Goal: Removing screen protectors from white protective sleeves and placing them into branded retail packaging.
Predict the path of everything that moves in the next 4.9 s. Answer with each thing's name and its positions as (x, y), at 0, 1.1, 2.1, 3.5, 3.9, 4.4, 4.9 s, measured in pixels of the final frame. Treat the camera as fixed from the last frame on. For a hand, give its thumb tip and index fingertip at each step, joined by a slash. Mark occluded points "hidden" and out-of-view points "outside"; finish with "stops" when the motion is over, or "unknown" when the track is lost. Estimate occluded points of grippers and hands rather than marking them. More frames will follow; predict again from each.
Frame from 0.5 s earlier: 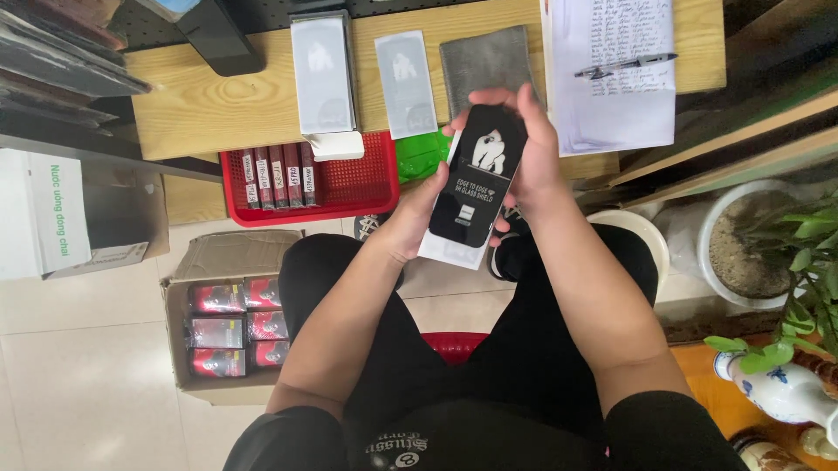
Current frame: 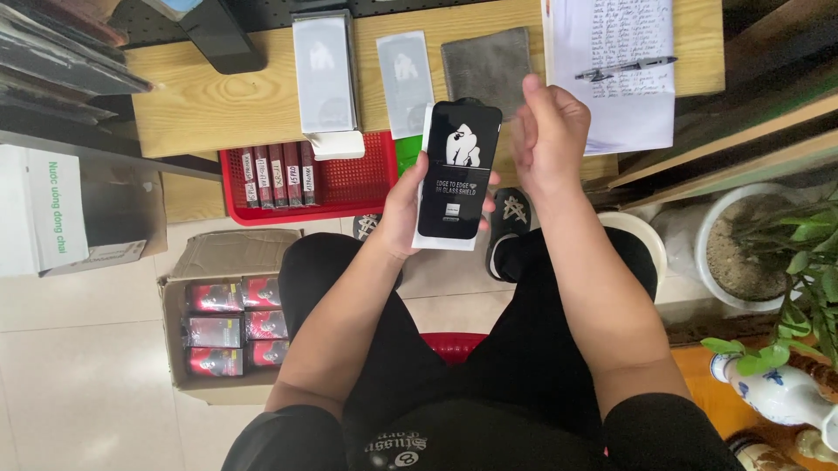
black gorilla-print screen protector with white sleeve: (457, 171) (435, 157) (393, 134) (410, 139) (440, 160) (453, 171) (451, 170)
left hand: (425, 148)/(489, 165) (401, 138)/(453, 142) (349, 110)/(412, 101) (359, 106)/(438, 108) (414, 139)/(463, 162) (429, 149)/(473, 170) (434, 148)/(475, 162)
right hand: (528, 76)/(528, 128) (459, 168)/(432, 114) (404, 245)/(372, 201) (405, 233)/(376, 193) (448, 190)/(417, 136) (478, 162)/(456, 103) (461, 167)/(453, 100)

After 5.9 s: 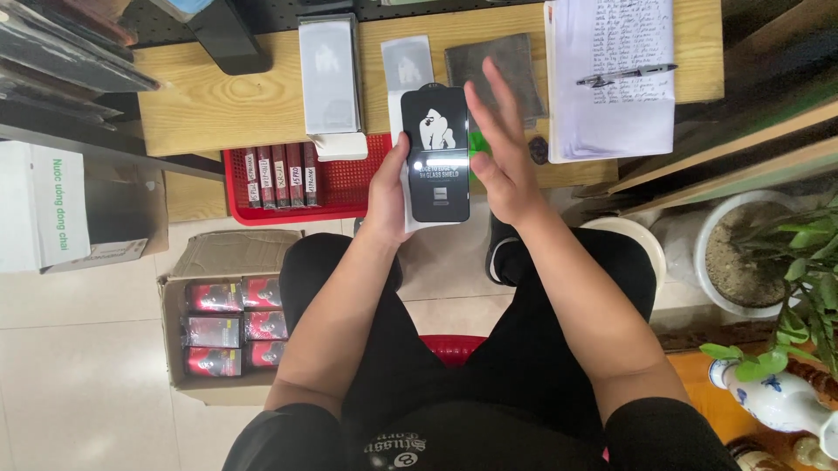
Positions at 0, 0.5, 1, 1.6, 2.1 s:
black gorilla-print screen protector with white sleeve: (436, 156) (389, 130) (376, 123) stops
left hand: (404, 134)/(449, 135) (355, 106)/(406, 95) (334, 102)/(393, 85) (326, 106)/(376, 82) (328, 109)/(396, 96)
right hand: (478, 155)/(469, 87) (440, 192)/(423, 136) (437, 201)/(414, 153) (428, 226)/(401, 178) (419, 228)/(397, 182)

